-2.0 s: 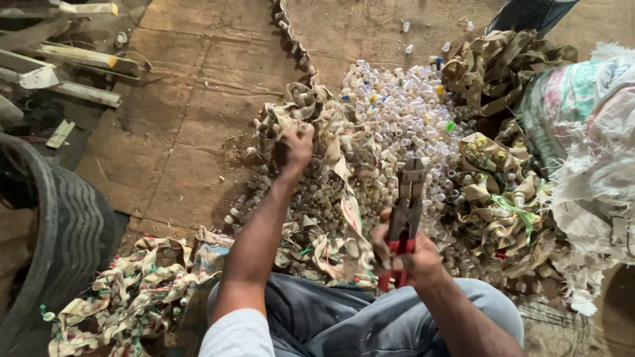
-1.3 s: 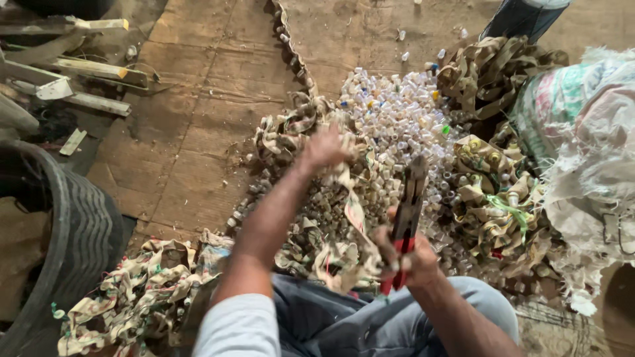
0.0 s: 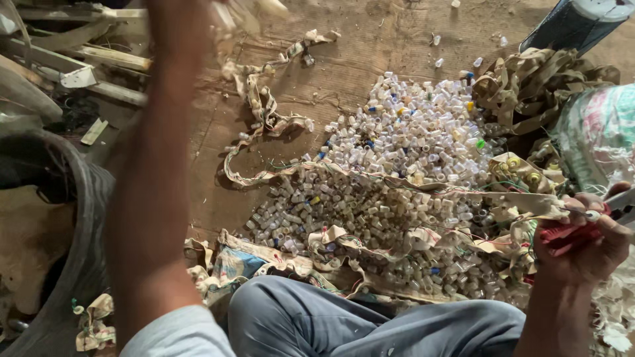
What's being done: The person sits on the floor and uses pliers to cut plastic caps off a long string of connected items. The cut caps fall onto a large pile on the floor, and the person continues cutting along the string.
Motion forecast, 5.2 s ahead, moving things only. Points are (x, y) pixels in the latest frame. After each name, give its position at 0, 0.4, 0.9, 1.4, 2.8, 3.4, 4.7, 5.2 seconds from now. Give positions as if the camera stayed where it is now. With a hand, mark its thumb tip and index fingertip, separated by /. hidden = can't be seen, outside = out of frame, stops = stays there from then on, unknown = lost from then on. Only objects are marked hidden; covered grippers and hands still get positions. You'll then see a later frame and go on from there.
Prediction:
red-handled pliers: (597, 220) (588, 216) (577, 207) (572, 208) (395, 204) (392, 202) (366, 239) (368, 235)
long beige fabric strip with plastic caps: (243, 178) (316, 164) (299, 166) (304, 135) (360, 165) (360, 169) (344, 156) (344, 155)
left hand: outside (315, 156)/(329, 146) (255, 102)/(258, 88) (249, 85)/(240, 87) (366, 216)/(353, 187) (359, 213)/(346, 190) (339, 199)/(309, 175) (344, 199)/(321, 173)
right hand: (600, 223)/(615, 200) (591, 227)/(603, 199) (569, 226)/(578, 193) (557, 226)/(568, 192) (374, 214)/(389, 205) (376, 212)/(384, 206) (359, 255)/(363, 249) (368, 255)/(361, 240)

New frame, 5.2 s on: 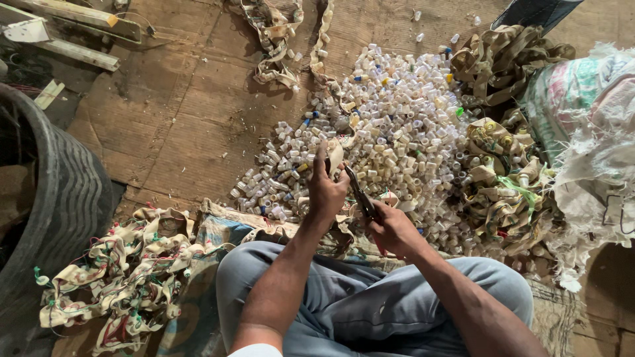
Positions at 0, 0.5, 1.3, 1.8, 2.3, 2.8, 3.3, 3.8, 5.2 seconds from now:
red-handled pliers: (364, 203) (367, 205) (363, 198) (362, 201) (365, 198) (362, 203) (362, 201) (365, 202) (384, 176)
left hand: (342, 168)/(322, 141) (345, 177)/(338, 143) (342, 170)/(322, 139) (338, 165)/(323, 141) (338, 164)/(323, 137) (335, 163)/(318, 136) (337, 168)/(325, 136) (343, 175)/(341, 144) (358, 184)/(349, 154)
right hand: (365, 222)/(358, 208) (372, 226)/(364, 210) (368, 220)/(360, 210) (356, 213)/(360, 222) (367, 212)/(364, 215) (369, 218)/(362, 211) (368, 220)/(357, 206) (370, 216)/(364, 203) (368, 187)/(371, 178)

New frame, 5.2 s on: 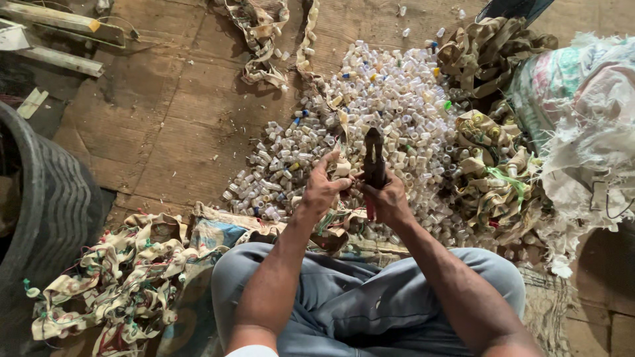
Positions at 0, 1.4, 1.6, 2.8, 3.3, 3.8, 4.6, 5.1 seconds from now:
red-handled pliers: (374, 173) (391, 169) (373, 186) (355, 193) (357, 193) (368, 191) (380, 166) (390, 166)
left hand: (349, 182)/(339, 152) (324, 161)/(303, 142) (323, 160)/(304, 144) (331, 166)/(314, 146) (327, 161)/(309, 143) (303, 145)/(316, 140) (355, 194)/(353, 170) (356, 182)/(358, 174)
right hand: (358, 185)/(362, 175) (393, 180)/(374, 169) (362, 189)/(358, 190) (367, 219)/(351, 201) (351, 199)/(353, 211) (362, 197)/(367, 210) (364, 178)/(372, 173) (374, 176)/(379, 170)

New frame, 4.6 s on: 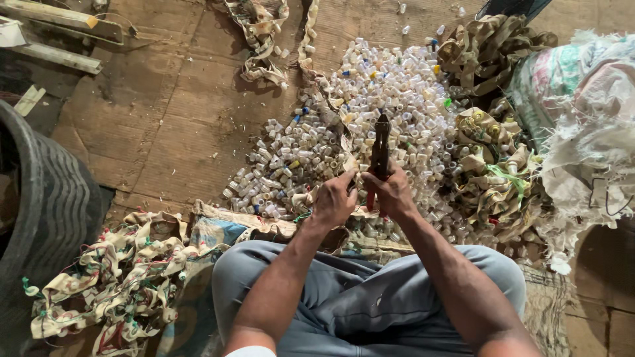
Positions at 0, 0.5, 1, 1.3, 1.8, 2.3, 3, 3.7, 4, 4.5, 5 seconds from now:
red-handled pliers: (379, 162) (389, 161) (383, 173) (376, 183) (388, 169) (373, 190) (360, 192) (362, 197) stops
long beige fabric strip with plastic caps: (342, 129) (340, 126) (336, 126) (336, 121) (334, 121) (330, 122) (332, 122) stops
left hand: (354, 190)/(352, 166) (355, 178)/(357, 170) (355, 180)/(358, 172) (342, 166)/(343, 164) (332, 161)/(335, 160) (326, 159)/(328, 157) (325, 160)/(331, 161) (330, 168)/(332, 172) (331, 171)/(329, 178) (331, 167)/(332, 168) (333, 167)/(334, 169)
right hand: (362, 173)/(370, 168) (373, 171)/(377, 165) (370, 172)/(372, 168) (369, 185)/(369, 188) (380, 183)/(370, 178) (368, 210)/(362, 200) (375, 219)/(361, 204) (371, 226)/(371, 219) (385, 229)/(370, 218) (385, 221)/(367, 201) (382, 224)/(367, 209)

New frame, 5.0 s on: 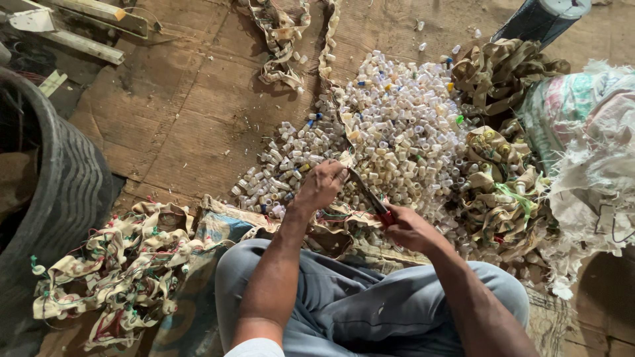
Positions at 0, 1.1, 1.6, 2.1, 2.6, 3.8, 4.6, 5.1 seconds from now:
red-handled pliers: (375, 202) (367, 196) (365, 199) (366, 206) (363, 199) (366, 205) stops
left hand: (345, 171)/(345, 173) (339, 164)/(341, 166) (342, 173)/(341, 167) (342, 170)/(343, 169) (343, 167)/(345, 163) (340, 161)/(340, 157) (344, 166)/(346, 163) (347, 168)/(348, 165)
right hand: (389, 232)/(375, 215) (363, 214)/(370, 221) (374, 222)/(372, 223) (367, 224)/(374, 229) (355, 214)/(363, 222) (363, 215)/(367, 224) stops

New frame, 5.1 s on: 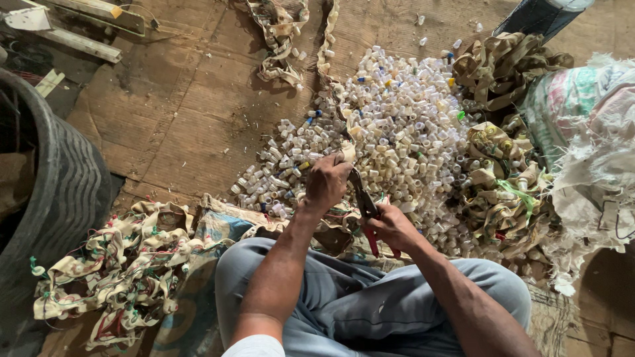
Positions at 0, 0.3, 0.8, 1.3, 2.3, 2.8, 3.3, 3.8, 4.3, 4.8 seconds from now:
red-handled pliers: (368, 208) (369, 205) (377, 196) (381, 185) (415, 168) (402, 181) (402, 177) (391, 195) (396, 172) (370, 191)
long beige fabric strip with plastic caps: (350, 123) (351, 121) (352, 123) (353, 126) (374, 143) (371, 141) (358, 136) (348, 129) stops
left hand: (347, 168)/(349, 165) (349, 168)/(350, 166) (334, 147)/(335, 160) (338, 170)/(334, 159) (348, 188)/(335, 177) (376, 194)/(377, 174) (366, 197)/(367, 175) (352, 170)/(351, 165) (346, 162)/(347, 160) (342, 159)/(341, 157)
right hand: (362, 220)/(365, 222) (361, 215)/(365, 219) (372, 199)/(375, 213) (376, 189)/(373, 191) (399, 173)/(408, 158) (388, 189)/(394, 179) (383, 181)/(394, 171) (386, 194)/(387, 184) (388, 200)/(384, 187) (383, 218)/(369, 197)

